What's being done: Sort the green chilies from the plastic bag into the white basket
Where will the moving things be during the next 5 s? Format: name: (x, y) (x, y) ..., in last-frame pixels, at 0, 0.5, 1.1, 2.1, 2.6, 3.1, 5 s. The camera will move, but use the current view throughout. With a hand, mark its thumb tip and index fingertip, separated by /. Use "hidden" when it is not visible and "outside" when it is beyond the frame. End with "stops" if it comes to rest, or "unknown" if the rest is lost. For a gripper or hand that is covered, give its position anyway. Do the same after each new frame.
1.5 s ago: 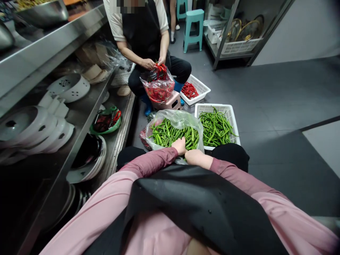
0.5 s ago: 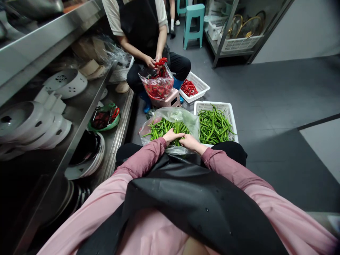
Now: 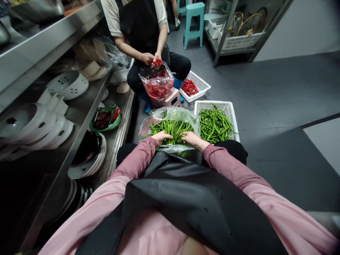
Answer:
left hand: (175, 140)/(177, 135) (170, 141)/(177, 135) (170, 133)/(172, 136) (176, 139)/(174, 139) (169, 136)/(166, 139) unknown
right hand: (182, 140)/(179, 138) (173, 139)/(175, 139) (175, 139)/(176, 139) (174, 141)/(177, 139) (175, 140)/(178, 139) (176, 139)/(176, 139) unknown

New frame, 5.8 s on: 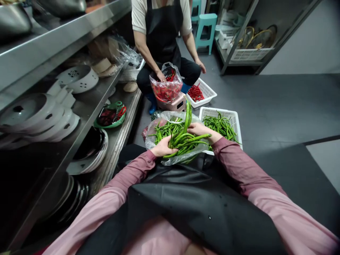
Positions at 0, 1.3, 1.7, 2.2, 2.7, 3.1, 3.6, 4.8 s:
bunch of green chilies: (182, 137) (181, 142) (181, 143) (179, 133) (177, 125) (170, 123) (171, 123) (164, 105)
left hand: (178, 152)/(179, 140) (181, 149)/(182, 139) (183, 147)/(184, 139) (181, 140)/(179, 133) (183, 137)/(179, 129) (175, 132)/(172, 127) (176, 128)/(174, 125) (172, 117)/(165, 112)
right hand: (186, 128)/(186, 127) (177, 125)/(181, 129) (175, 134)/(175, 135) (187, 117)/(183, 120) (181, 130)/(180, 129) (187, 139)/(187, 135) (173, 136)/(173, 134) (168, 138)/(169, 140)

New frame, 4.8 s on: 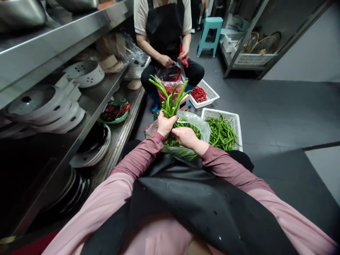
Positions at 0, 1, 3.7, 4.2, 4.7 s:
bunch of green chilies: (169, 103) (155, 111) hidden (170, 121) (170, 122)
left hand: (176, 115)/(170, 110) (146, 97)/(148, 102) unknown
right hand: (172, 136)/(172, 137) (175, 137)/(176, 138) (213, 126)/(209, 130) (175, 114)/(179, 117) (176, 123)/(179, 125)

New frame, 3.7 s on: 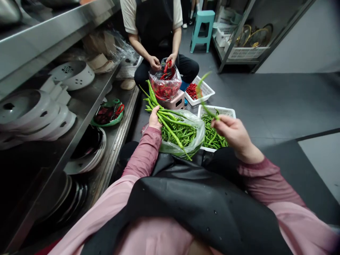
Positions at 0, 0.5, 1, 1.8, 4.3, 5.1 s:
right hand: (210, 125)/(207, 129) (171, 114)/(176, 116) (173, 123)/(176, 125) (181, 116)/(183, 122) (191, 124)/(190, 128) (187, 124)/(190, 131)

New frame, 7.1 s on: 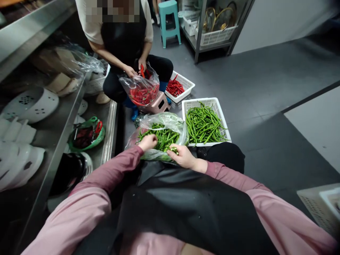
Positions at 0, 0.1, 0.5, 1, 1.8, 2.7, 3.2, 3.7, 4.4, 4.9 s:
right hand: (167, 152)/(172, 156) (163, 152)/(168, 154) (153, 143)/(156, 141) (178, 149)/(177, 147) (179, 141)/(178, 139) (172, 136)/(172, 130) (171, 132)/(174, 124) (166, 138)/(168, 132) (165, 146)/(164, 144) (166, 144)/(164, 139)

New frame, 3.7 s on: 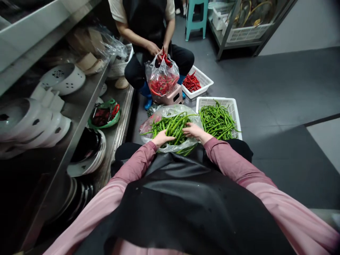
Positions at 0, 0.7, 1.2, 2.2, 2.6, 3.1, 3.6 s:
bunch of green chilies: (171, 127) (173, 128) (171, 129) (161, 124) (165, 122) (166, 124) (162, 125)
left hand: (174, 139)/(173, 133) (175, 140)/(176, 136) (173, 135)/(172, 132) (166, 121)/(165, 121) (172, 129)/(169, 125) (174, 135)/(172, 128) (170, 133)/(168, 130)
right hand: (181, 128)/(182, 124) (178, 137)/(177, 134) (179, 135)/(177, 130) (179, 143)/(171, 137) (175, 133)/(176, 135) (171, 125)/(171, 124) (183, 107)/(182, 106)

